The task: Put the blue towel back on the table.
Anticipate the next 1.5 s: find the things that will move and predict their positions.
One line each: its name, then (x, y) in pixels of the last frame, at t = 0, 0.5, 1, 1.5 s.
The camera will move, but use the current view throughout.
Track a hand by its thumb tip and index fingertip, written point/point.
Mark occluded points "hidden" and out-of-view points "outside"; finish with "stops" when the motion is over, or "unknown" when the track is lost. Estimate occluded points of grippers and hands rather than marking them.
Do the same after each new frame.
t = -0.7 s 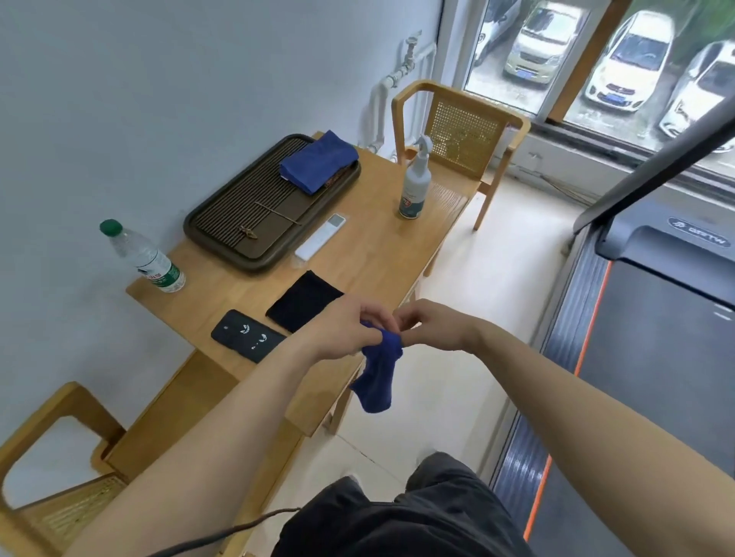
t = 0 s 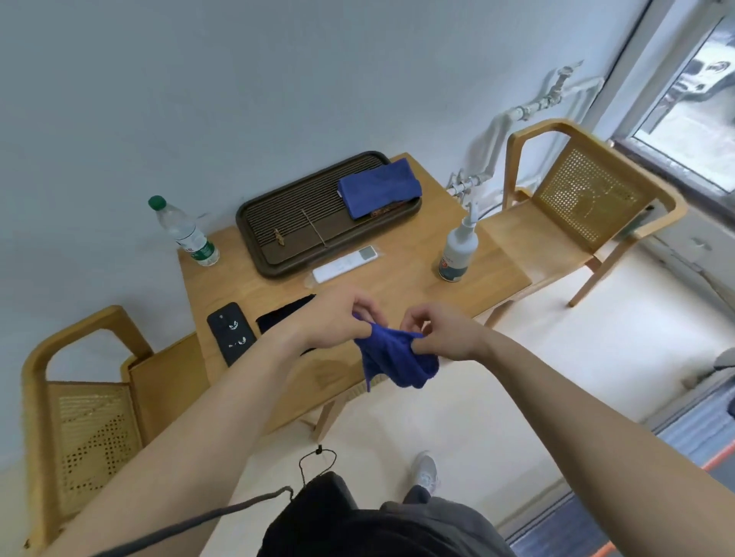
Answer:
small blue towel: (396, 356) (394, 335) (353, 253) (357, 301)
left hand: (365, 332)/(387, 329) (330, 306)/(351, 304) (313, 270)/(324, 262) (331, 306)/(337, 299)
right hand: (411, 346)/(407, 340) (421, 302)/(415, 297) (404, 251)/(388, 253) (386, 286)/(375, 289)

